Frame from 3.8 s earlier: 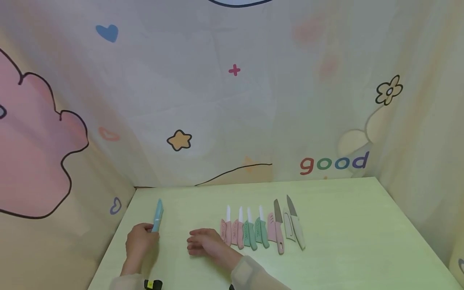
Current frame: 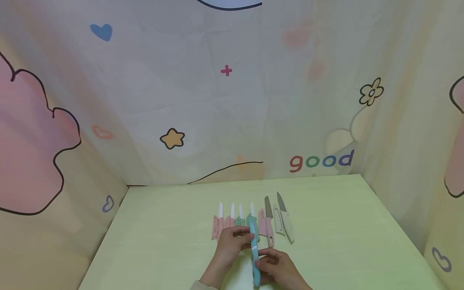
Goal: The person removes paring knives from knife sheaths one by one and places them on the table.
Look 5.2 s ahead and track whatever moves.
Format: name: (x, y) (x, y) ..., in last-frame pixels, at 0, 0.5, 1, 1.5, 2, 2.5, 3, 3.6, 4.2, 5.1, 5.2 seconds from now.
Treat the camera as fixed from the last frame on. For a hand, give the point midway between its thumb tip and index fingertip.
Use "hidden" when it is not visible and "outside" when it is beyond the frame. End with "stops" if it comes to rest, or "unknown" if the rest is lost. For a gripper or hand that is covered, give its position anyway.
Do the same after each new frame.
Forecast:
blue knife sheath: (254, 232) (253, 232) (252, 232) (250, 230) (248, 229) (247, 228) (245, 227) (243, 226) (240, 224) (244, 233) (246, 234)
left hand: (254, 227) (254, 227) (251, 226) (251, 226) (248, 224) (247, 222) (246, 221) (244, 220) (241, 219) (245, 226) (245, 228)
right hand: (255, 251) (254, 252) (253, 253) (252, 254) (251, 257) (251, 259) (250, 261) unknown

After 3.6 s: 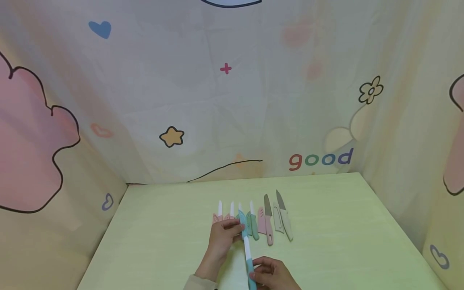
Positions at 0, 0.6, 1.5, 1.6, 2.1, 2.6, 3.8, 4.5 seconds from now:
blue-handled paring knife: (250, 265) (250, 265) (253, 258) (255, 256) (258, 248) (261, 243) (276, 235) (288, 227)
blue knife sheath: (243, 224) (239, 222) (244, 231) (245, 232) (250, 241) (254, 247) (270, 241) (282, 233)
left hand: (244, 218) (240, 217) (244, 224) (245, 226) (251, 234) (254, 240) (269, 236) (279, 230)

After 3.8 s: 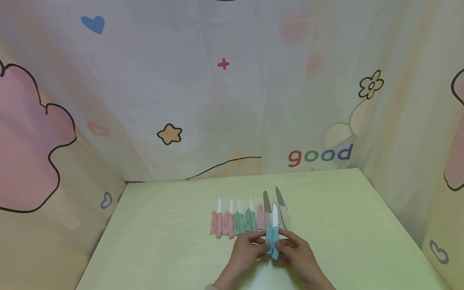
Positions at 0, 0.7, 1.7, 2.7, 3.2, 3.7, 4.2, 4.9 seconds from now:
blue-handled paring knife: (276, 232) (287, 224) (298, 217) (301, 216) (301, 214) stops
blue knife sheath: (269, 238) (281, 230) (293, 222) hidden hidden (293, 209) stops
left hand: (268, 233) (278, 227) (290, 220) (292, 217) stops
right hand: (274, 230) (284, 224) (296, 215) (299, 214) stops

